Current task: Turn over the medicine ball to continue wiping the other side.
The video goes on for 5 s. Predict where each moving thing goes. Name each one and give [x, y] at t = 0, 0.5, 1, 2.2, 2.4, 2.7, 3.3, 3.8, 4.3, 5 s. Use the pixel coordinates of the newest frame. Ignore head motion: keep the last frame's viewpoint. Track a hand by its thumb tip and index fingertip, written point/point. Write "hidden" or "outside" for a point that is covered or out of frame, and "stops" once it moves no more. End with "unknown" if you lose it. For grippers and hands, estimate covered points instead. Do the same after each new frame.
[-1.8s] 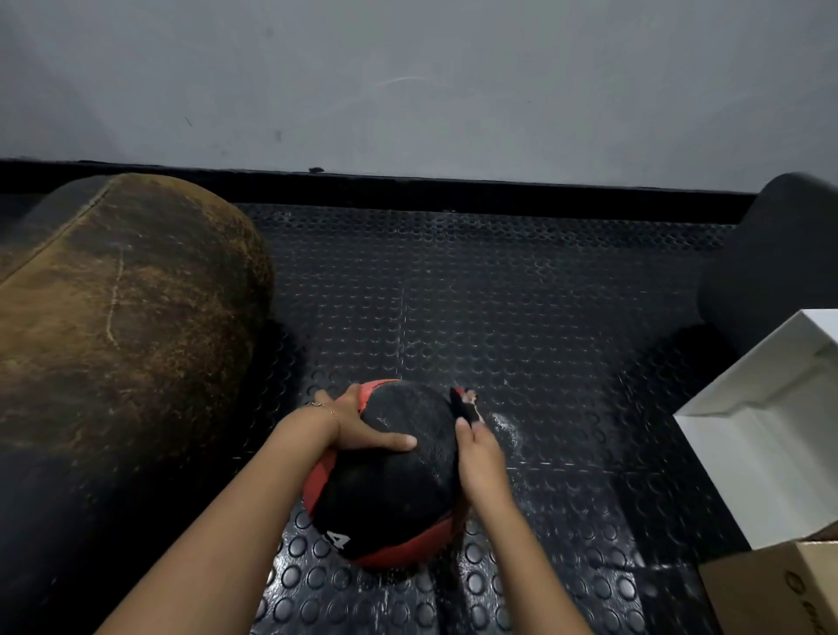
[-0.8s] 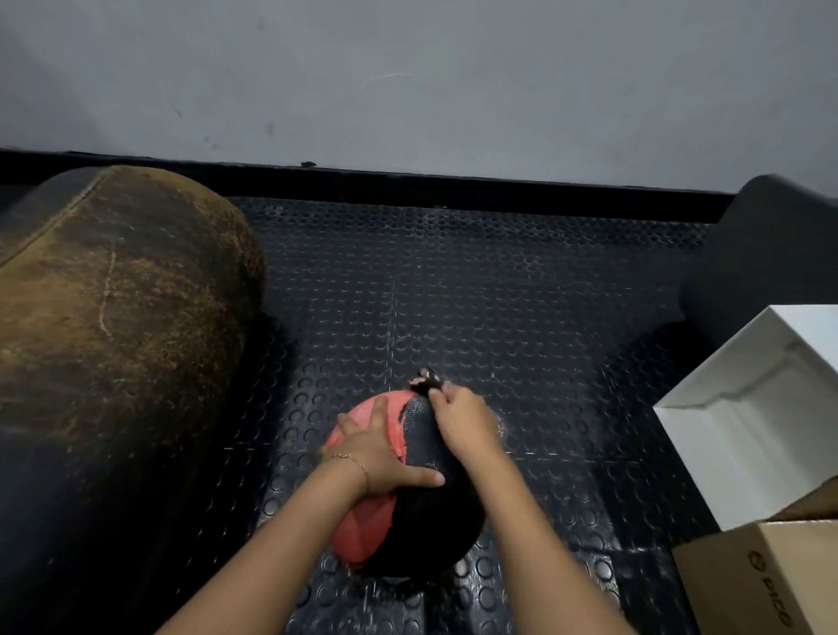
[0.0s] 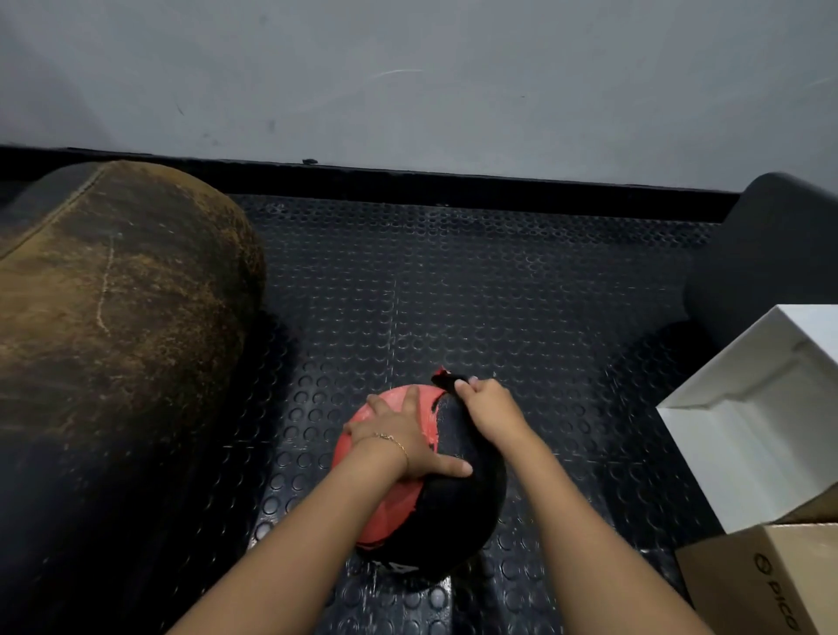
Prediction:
red and black medicine ball: [420, 479] [413, 478] [379, 450] [379, 432] [379, 436] [375, 436] [384, 420] [388, 420] [372, 428] [467, 429]
patterned cloth: [446, 380] [439, 379] [432, 387] [411, 385] [388, 352] [448, 378] [448, 389] [438, 394] [454, 424] [547, 402]
left hand: [468, 470]/[411, 379] [449, 473]/[407, 378] [377, 401]/[344, 372] [399, 431]/[370, 348] [399, 434]/[368, 348] [399, 436]/[362, 352] [412, 392]/[372, 334] [416, 383]/[374, 331] [393, 387]/[331, 346] [471, 414]/[413, 372]
right hand: [456, 379]/[451, 397] [449, 381]/[452, 407] [416, 414]/[408, 425] [398, 424]/[393, 449] [382, 365]/[380, 356] [449, 385]/[440, 414] [431, 414]/[427, 437] [410, 422]/[400, 433] [448, 423]/[435, 433] [556, 408]/[545, 421]

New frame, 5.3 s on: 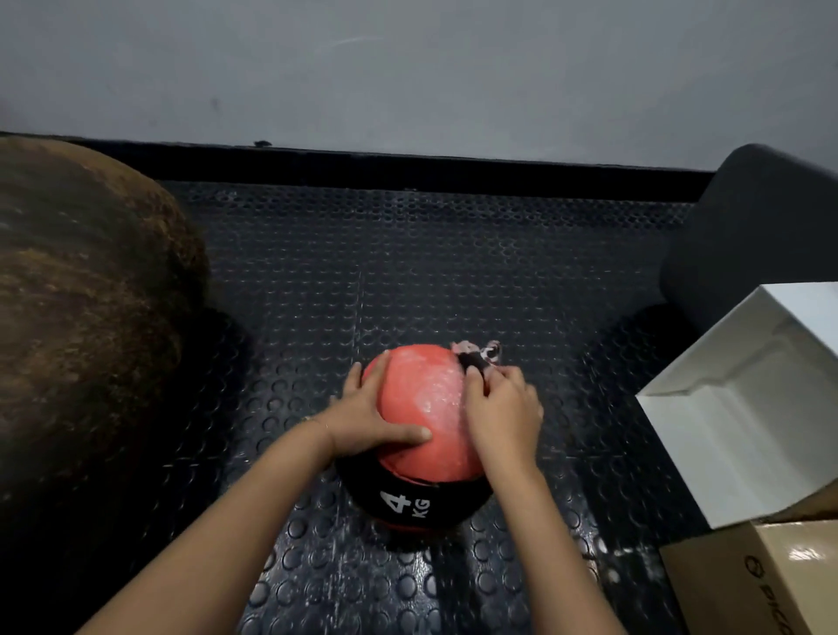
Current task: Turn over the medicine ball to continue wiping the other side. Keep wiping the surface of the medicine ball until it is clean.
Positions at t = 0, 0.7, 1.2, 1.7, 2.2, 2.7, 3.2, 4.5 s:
patterned cloth: [477, 356] [459, 344] [403, 338] [392, 335] [397, 334] [406, 331] [449, 352] [451, 387]
left hand: [420, 434]/[380, 347] [424, 443]/[392, 348] [432, 449]/[388, 348] [433, 449]/[380, 350] [429, 451]/[374, 356] [424, 445]/[367, 354] [422, 428]/[381, 341] [416, 439]/[396, 333]
right hand: [477, 367]/[480, 374] [465, 341]/[459, 354] [399, 335]/[400, 330] [398, 332]/[400, 339] [408, 321]/[413, 333] [412, 327]/[416, 337] [440, 374]/[446, 344] [430, 426]/[432, 391]

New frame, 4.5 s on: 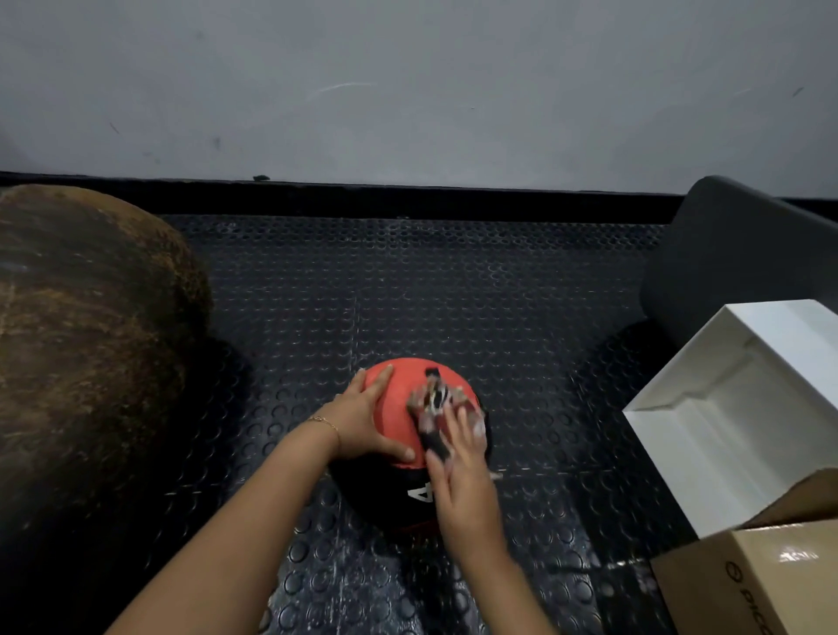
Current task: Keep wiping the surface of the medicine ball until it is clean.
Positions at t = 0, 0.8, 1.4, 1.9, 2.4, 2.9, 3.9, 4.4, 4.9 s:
red and black medicine ball: [409, 448] [404, 446] [378, 464] [375, 481] [353, 485] [351, 485] [353, 485] [363, 477] [355, 473]
patterned cloth: [443, 408] [437, 355] [415, 394] [381, 378] [413, 428] [383, 380] [368, 375] [403, 430] [386, 418]
left hand: [411, 459]/[391, 359] [404, 457]/[368, 365] [389, 476]/[351, 374] [370, 515]/[348, 392] [377, 466]/[323, 380] [371, 468]/[337, 381] [365, 479]/[346, 380] [358, 439]/[331, 384] [348, 434]/[325, 386]
right hand: [424, 445]/[425, 413] [446, 354]/[444, 368] [402, 418]/[404, 408] [391, 385]/[390, 389] [403, 455]/[413, 501] [383, 393]/[387, 390] [374, 378]/[374, 390] [390, 472]/[392, 481] [381, 447]/[393, 405]

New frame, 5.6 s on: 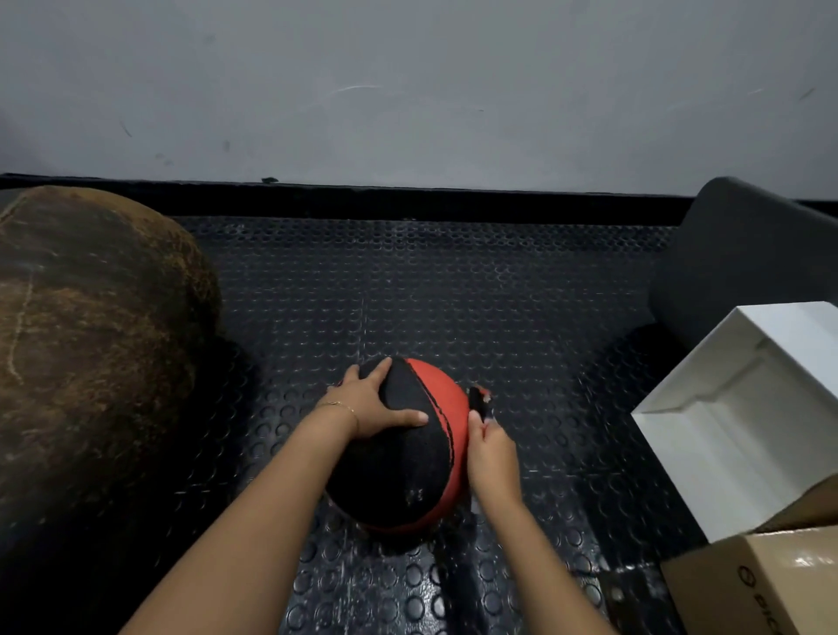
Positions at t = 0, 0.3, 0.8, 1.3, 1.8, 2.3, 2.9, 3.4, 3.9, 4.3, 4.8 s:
red and black medicine ball: [395, 446] [403, 444] [425, 436] [427, 468] [417, 479] [398, 499] [406, 493] [400, 491] [396, 488] [397, 484] [389, 481]
patterned cloth: [478, 403] [485, 406] [521, 457] [507, 421] [448, 405] [409, 432] [402, 440] [436, 390] [444, 423] [430, 445] [455, 440]
left hand: [426, 416]/[387, 352] [429, 421]/[378, 353] [460, 434]/[472, 382] [445, 462]/[346, 423] [410, 471]/[354, 428] [403, 518]/[322, 434] [407, 522]/[339, 419] [387, 493]/[361, 390] [419, 492]/[385, 387] [408, 483]/[377, 384] [407, 478]/[369, 385]
right hand: [474, 409]/[463, 432] [485, 414]/[474, 444] [534, 454]/[515, 475] [500, 436]/[492, 470] [446, 432]/[459, 476] [390, 473]/[392, 483] [393, 484]/[388, 472] [441, 392]/[445, 406] [441, 446]/[434, 466] [414, 478]/[422, 449] [438, 473]/[445, 441]

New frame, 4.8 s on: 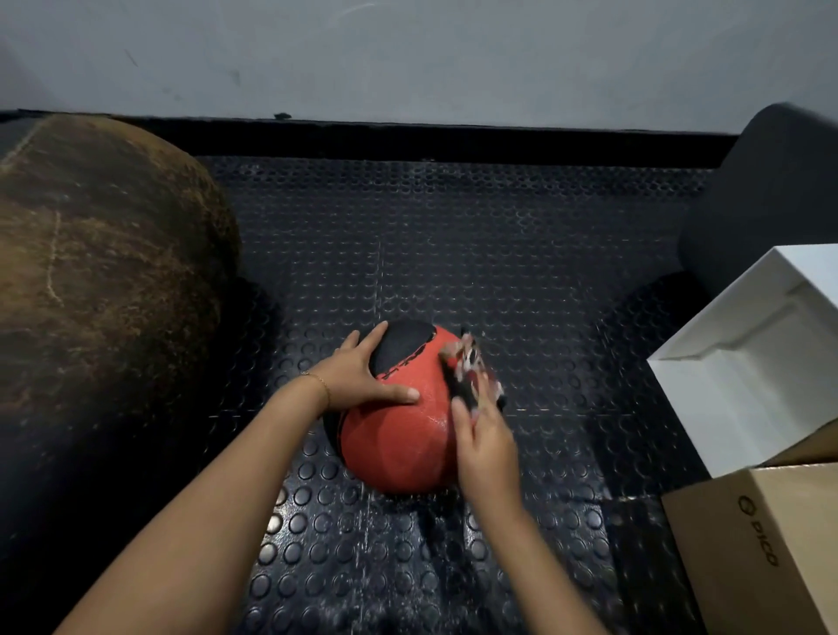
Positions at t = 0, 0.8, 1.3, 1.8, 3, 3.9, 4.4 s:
red and black medicine ball: [406, 407] [395, 392] [400, 384] [398, 383] [390, 381] [396, 379] [427, 388]
patterned cloth: [470, 371] [433, 312] [452, 312] [407, 328] [428, 334] [475, 355] [511, 396]
left hand: [423, 403]/[387, 320] [405, 358]/[353, 316] [414, 409]/[379, 307] [411, 407]/[381, 309] [398, 392]/[359, 309] [398, 400]/[364, 312] [452, 418]/[450, 328]
right hand: [453, 399]/[460, 373] [435, 322]/[436, 321] [451, 311]/[460, 292] [433, 338]/[423, 323] [434, 357]/[428, 334] [476, 353]/[460, 363] [516, 377]/[499, 387]

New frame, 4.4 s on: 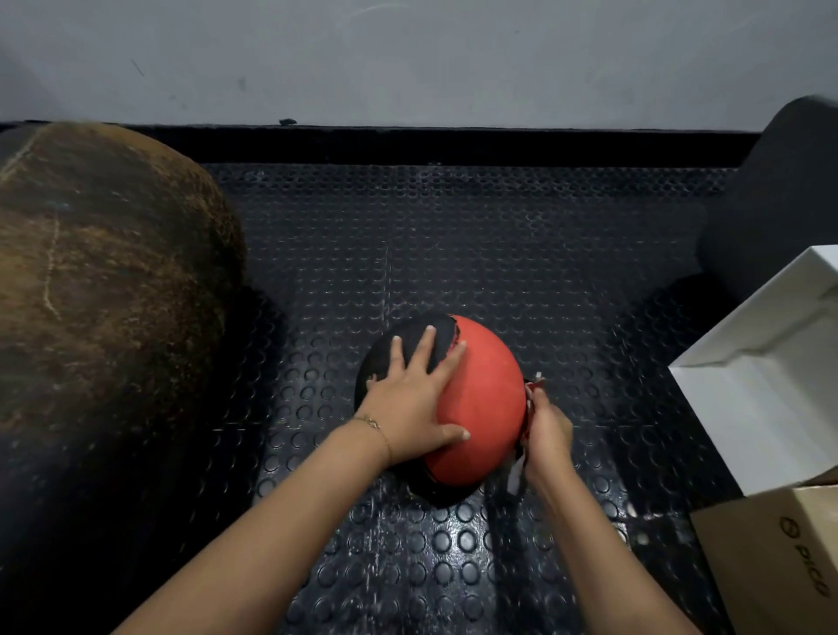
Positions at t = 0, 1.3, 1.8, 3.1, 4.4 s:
red and black medicine ball: [441, 402] [448, 431] [430, 432] [427, 400] [410, 393]
patterned cloth: [529, 408] [524, 377] [463, 352] [448, 315] [419, 345]
left hand: [469, 434]/[465, 337] [440, 443]/[401, 346] [455, 441]/[397, 340] [451, 433]/[417, 318] [445, 408]/[385, 324]
right hand: [534, 388]/[516, 398] [533, 399]/[533, 376] [475, 367]/[472, 347] [460, 320]/[454, 307] [422, 356]/[421, 346]

